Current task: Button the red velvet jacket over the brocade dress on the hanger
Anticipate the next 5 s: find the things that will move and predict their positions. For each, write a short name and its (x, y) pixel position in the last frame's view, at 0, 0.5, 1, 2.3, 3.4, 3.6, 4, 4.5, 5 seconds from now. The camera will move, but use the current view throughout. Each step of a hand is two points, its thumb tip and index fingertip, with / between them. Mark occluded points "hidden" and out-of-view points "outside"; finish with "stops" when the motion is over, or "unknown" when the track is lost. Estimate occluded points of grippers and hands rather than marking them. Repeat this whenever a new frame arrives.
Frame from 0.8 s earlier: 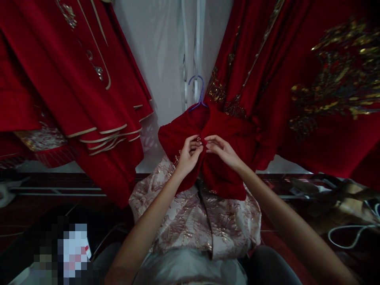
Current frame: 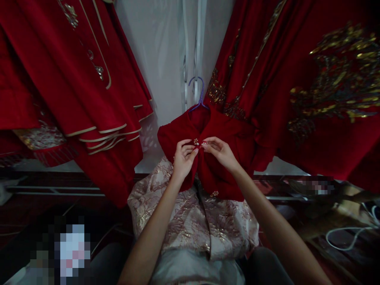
left hand: (198, 151)/(192, 142) (200, 154)/(196, 148) (199, 153)/(199, 148) (204, 150)/(205, 150) (197, 175)/(200, 168) (190, 179)/(196, 169) (184, 168)/(182, 163) (183, 165)/(180, 159) (182, 159)/(180, 156)
right hand: (205, 148)/(204, 144) (203, 146)/(203, 143) (204, 146)/(203, 143) (205, 147)/(203, 140) (212, 168)/(207, 165) (196, 178)/(195, 170) (195, 176)/(194, 169) (194, 168)/(190, 162) (185, 158)/(182, 154)

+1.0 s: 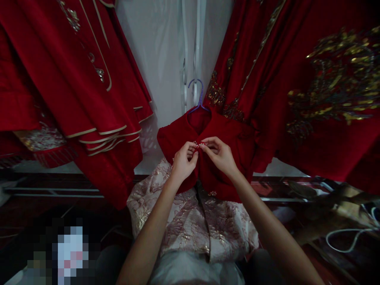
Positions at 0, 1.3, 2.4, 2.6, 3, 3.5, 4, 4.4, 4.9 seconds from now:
left hand: (199, 153)/(199, 148) (204, 150)/(204, 150) (196, 175)/(200, 168) (189, 179)/(195, 169) (183, 168)/(182, 163) (182, 165)/(180, 159) (181, 159)/(180, 156) (181, 159)/(180, 157) (180, 188)/(182, 179)
right hand: (203, 146)/(202, 143) (204, 147)/(203, 140) (211, 168)/(207, 165) (195, 178)/(194, 170) (194, 176)/(194, 169) (193, 168)/(189, 162) (184, 158)/(181, 154) (184, 155)/(181, 152) (203, 172)/(199, 170)

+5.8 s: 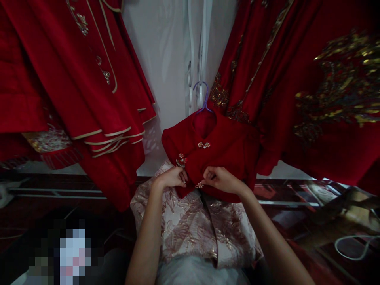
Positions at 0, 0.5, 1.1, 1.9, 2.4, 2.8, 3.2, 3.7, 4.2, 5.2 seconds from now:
left hand: (185, 186)/(185, 181) (189, 185)/(187, 181) (186, 182)/(188, 182) (190, 187)/(188, 181) (192, 184)/(187, 181) (189, 182)/(186, 179) (191, 184)/(188, 180) (182, 160)/(184, 160) (188, 160)/(188, 162) (208, 146)/(209, 146)
right hand: (203, 182)/(205, 180) (195, 176)/(196, 174) (191, 180)/(195, 174) (196, 175)/(197, 169) (194, 181)/(195, 176) (193, 181)/(194, 176) (193, 183)/(196, 176) (205, 186)/(205, 175) (205, 190)/(205, 179) (218, 192)/(214, 185)

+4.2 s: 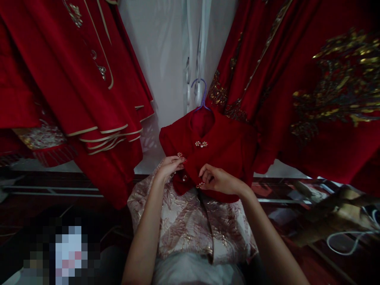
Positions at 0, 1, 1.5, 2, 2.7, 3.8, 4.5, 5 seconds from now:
red velvet jacket: (207, 154) (217, 157) (216, 155) (206, 133) (209, 162) stops
pink and gold brocade dress: (195, 220) (195, 220) (195, 220) (195, 220) (199, 203) (200, 209) stops
purple clothes hanger: (203, 106) (203, 106) (203, 106) (203, 106) (203, 106) (203, 106) (201, 120) (202, 120)
left hand: (186, 159)/(185, 161) (206, 145)/(206, 145) unknown
right hand: (202, 188)/(202, 178) (215, 191)/(211, 184) (198, 141)/(203, 132) (233, 125)/(241, 125) (243, 124)/(243, 130) (237, 160)/(234, 162) (261, 146)/(260, 146) (256, 143)/(254, 144)

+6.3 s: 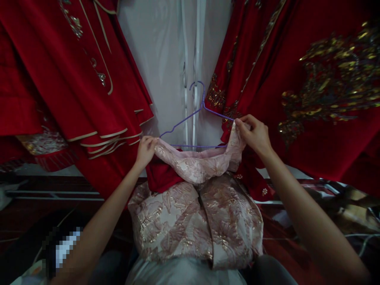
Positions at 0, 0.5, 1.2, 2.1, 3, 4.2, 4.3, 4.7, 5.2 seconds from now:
red velvet jacket: (161, 176) (161, 176) (162, 169) (190, 140) (201, 134) (207, 153) (209, 151) (208, 153) (207, 155)
pink and gold brocade dress: (198, 207) (198, 206) (199, 202) (197, 206) (196, 218) stops
purple clothes hanger: (201, 119) (202, 118) (202, 117) (201, 108) stops
left hand: (157, 140)/(159, 142) (156, 136)/(159, 138) (161, 149)/(159, 150) (184, 134)/(178, 138) (186, 136)/(183, 137) (200, 149)/(198, 144) (203, 148)/(203, 143) (199, 150)/(197, 146) (206, 150)/(204, 151)
right hand: (238, 121)/(238, 124) (238, 121)/(238, 125) (237, 123)/(236, 127) (222, 131)/(226, 136) (269, 133)/(265, 123) (208, 149)/(212, 143) (210, 150)/(212, 144) (207, 149)/(208, 145) (207, 147)/(208, 145)

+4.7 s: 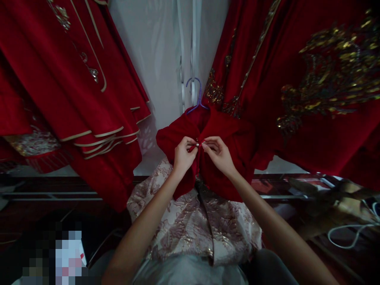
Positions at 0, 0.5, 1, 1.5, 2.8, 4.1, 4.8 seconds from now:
left hand: (197, 147)/(195, 143) (204, 147)/(202, 148) (204, 147)/(202, 148) (195, 146)/(201, 147) (181, 163)/(178, 158) (182, 185)/(183, 178) (184, 179)/(184, 178)
right hand: (206, 146)/(207, 142) (206, 144)/(207, 142) (205, 146)/(207, 142) (207, 159)/(208, 142) (190, 165)/(190, 162) (206, 173)/(203, 171) (188, 179)/(190, 176)

